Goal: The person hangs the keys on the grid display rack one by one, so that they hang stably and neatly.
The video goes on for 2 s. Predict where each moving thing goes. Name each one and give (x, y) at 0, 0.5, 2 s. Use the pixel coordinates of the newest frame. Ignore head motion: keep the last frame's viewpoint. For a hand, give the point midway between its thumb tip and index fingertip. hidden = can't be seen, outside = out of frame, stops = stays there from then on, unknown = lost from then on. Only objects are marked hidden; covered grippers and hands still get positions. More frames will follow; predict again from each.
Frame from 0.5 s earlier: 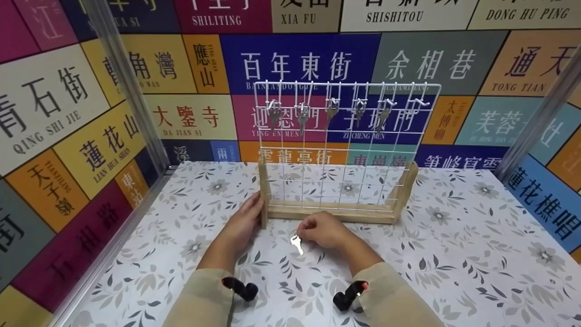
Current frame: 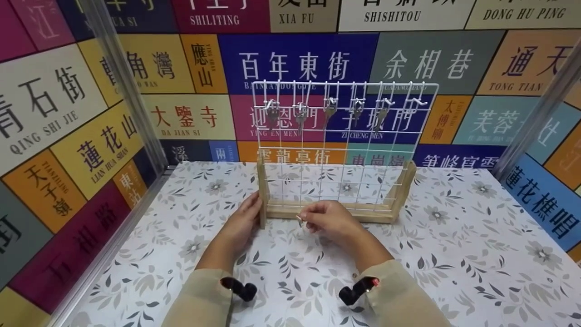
silver key: (300, 221) (316, 199) (420, 122)
right hand: (306, 212) (324, 185) (431, 103)

